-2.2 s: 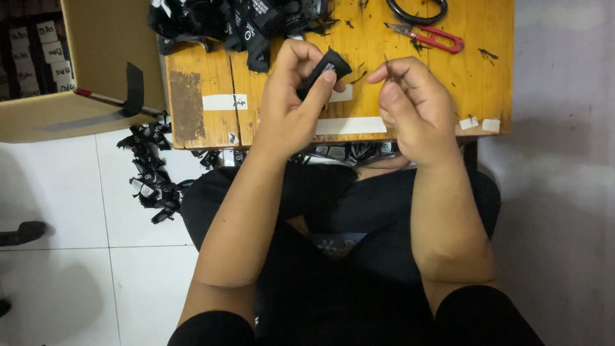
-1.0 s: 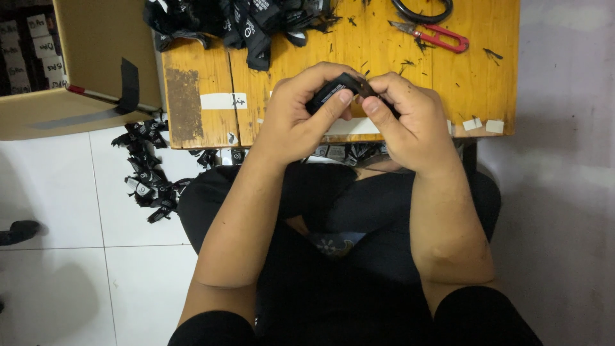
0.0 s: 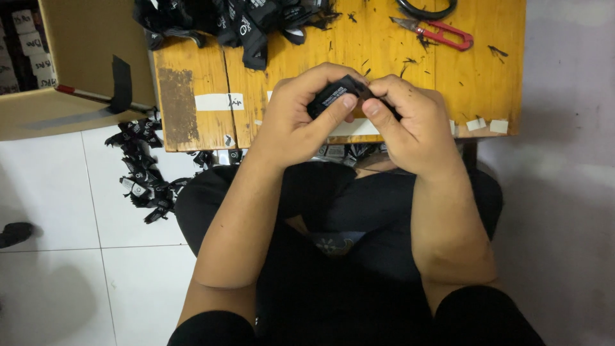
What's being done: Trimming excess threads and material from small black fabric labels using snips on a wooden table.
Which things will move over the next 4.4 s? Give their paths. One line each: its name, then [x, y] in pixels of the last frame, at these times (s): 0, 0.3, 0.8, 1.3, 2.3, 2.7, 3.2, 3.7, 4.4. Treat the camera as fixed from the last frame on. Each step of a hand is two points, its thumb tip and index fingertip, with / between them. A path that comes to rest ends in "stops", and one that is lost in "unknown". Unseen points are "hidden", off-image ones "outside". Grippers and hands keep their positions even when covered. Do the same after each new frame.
right hand: [367, 107]/[365, 101] [367, 107]/[365, 102] [368, 107]/[367, 104] [368, 105]/[364, 105] [365, 110]/[363, 105] [364, 111]/[362, 106] [365, 112]/[362, 107] [388, 98]/[376, 99] [367, 107]/[365, 102]

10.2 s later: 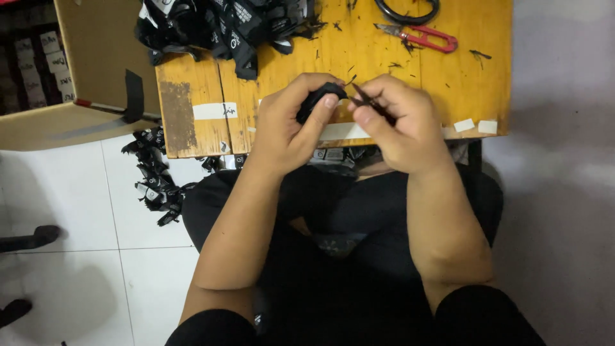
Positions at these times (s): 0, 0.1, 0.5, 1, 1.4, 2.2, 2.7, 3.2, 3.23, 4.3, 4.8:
bunch of black fabric labels: [318, 98] [315, 99] [301, 90] [304, 55] [316, 44] [314, 56] [322, 55] [324, 62] [324, 62] [332, 74] [333, 78]
dark thread snips: [371, 104] [365, 103] [355, 96] [347, 71] [362, 57] [373, 58] [375, 73] [371, 79] [371, 79] [384, 89] [385, 93]
left hand: [331, 95]/[342, 89] [326, 95]/[339, 86] [313, 84]/[325, 88] [311, 54]/[317, 51] [322, 49]/[322, 39] [327, 53]/[330, 55] [338, 61]/[331, 42] [341, 67]/[340, 52] [341, 67]/[340, 53] [353, 99]/[344, 52] [354, 99]/[347, 57]
right hand: [352, 112]/[352, 107] [343, 112]/[343, 106] [338, 95]/[336, 101] [340, 74]/[340, 72] [359, 54]/[351, 63] [369, 52]/[360, 74] [373, 78]/[363, 73] [361, 85]/[364, 79] [361, 85]/[363, 79] [374, 101]/[384, 76] [363, 108]/[376, 79]

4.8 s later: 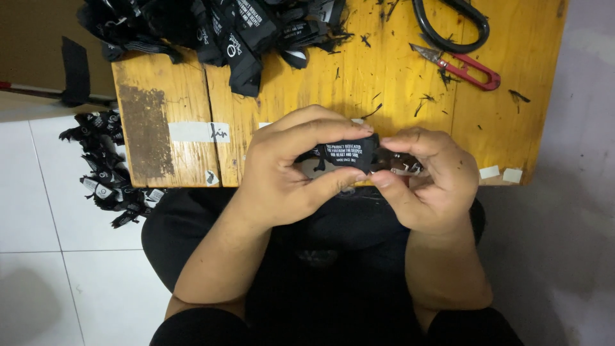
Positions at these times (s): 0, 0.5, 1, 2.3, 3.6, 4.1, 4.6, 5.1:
bunch of black fabric labels: [342, 154] [340, 138] [335, 140] [341, 153] [343, 147] [335, 142] [332, 149] [331, 129]
dark thread snips: [401, 161] [406, 150] [395, 154] [391, 155] [421, 138] [397, 160] [391, 155] [406, 164]
left hand: [366, 179]/[363, 134] [346, 154]/[351, 110] [358, 147]/[346, 123] [367, 161]/[351, 144] [343, 157]/[345, 146] [346, 147]/[347, 137] [343, 151]/[337, 151] [342, 142]/[341, 136]
right hand: [371, 173]/[391, 144] [387, 157]/[388, 138] [378, 159]/[380, 152] [374, 163]/[380, 156] [425, 146]/[403, 142] [400, 166]/[380, 162] [396, 156]/[381, 164] [368, 160]/[375, 144]

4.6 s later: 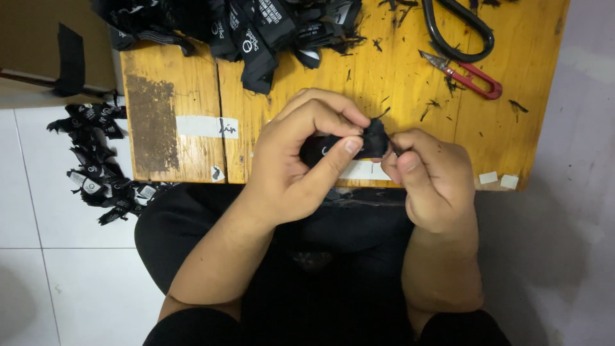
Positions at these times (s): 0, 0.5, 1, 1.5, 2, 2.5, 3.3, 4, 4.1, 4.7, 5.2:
bunch of black fabric labels: [346, 144] [346, 124] [345, 126] [345, 130] [343, 131] [346, 135] stops
dark thread snips: [398, 153] [410, 163] [400, 143] [392, 142] [397, 139] [392, 142] stops
left hand: [356, 147]/[351, 145] [356, 137]/[356, 132] [359, 132]/[353, 118] [366, 139]/[361, 116] [364, 137]/[356, 119] [373, 142]/[364, 127] [372, 146]/[364, 124] [366, 141]/[362, 130] [366, 143]/[362, 129] stops
right hand: [405, 153]/[386, 162] [373, 158]/[380, 142] [402, 150]/[379, 141] [388, 150]/[378, 142] [398, 146]/[379, 142] [391, 149]/[384, 139] [389, 151]/[381, 154] [388, 153]/[377, 150] [389, 153]/[380, 150] [387, 153]/[375, 150] [391, 151]/[374, 152]

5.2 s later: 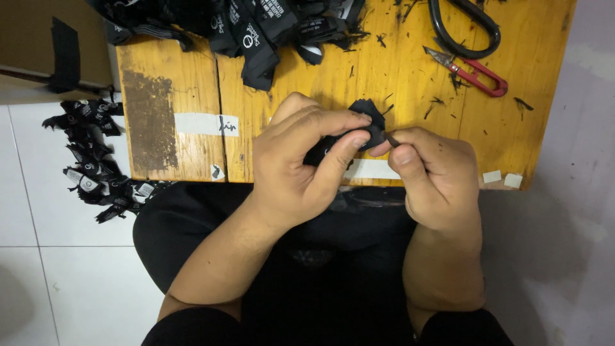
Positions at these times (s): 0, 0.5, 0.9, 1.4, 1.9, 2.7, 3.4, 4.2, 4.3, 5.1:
bunch of black fabric labels: [350, 133] [353, 135] [353, 135] [355, 137] [352, 136] [358, 139] [359, 139] [359, 144] [360, 144] [367, 151]
dark thread snips: [394, 143] [392, 143] [391, 142] [391, 141] [390, 143] [391, 144] [391, 143] [389, 146] [389, 146] [431, 139]
left hand: [367, 139]/[363, 122] [370, 144]/[368, 129] [372, 143]/[368, 129] [373, 147]/[370, 133] [371, 146]/[364, 118] [378, 153]/[370, 124] [376, 153]/[370, 124] [378, 156]/[375, 127] [379, 157]/[376, 128] [376, 163]/[376, 134]
right hand: [394, 149]/[376, 150] [392, 151]/[383, 152] [393, 151]/[384, 146] [393, 151]/[385, 141] [392, 152]/[385, 144] [395, 154]/[383, 148] [394, 149]/[385, 151] [393, 153]/[383, 149] [393, 153]/[384, 150] [386, 161]/[400, 131]

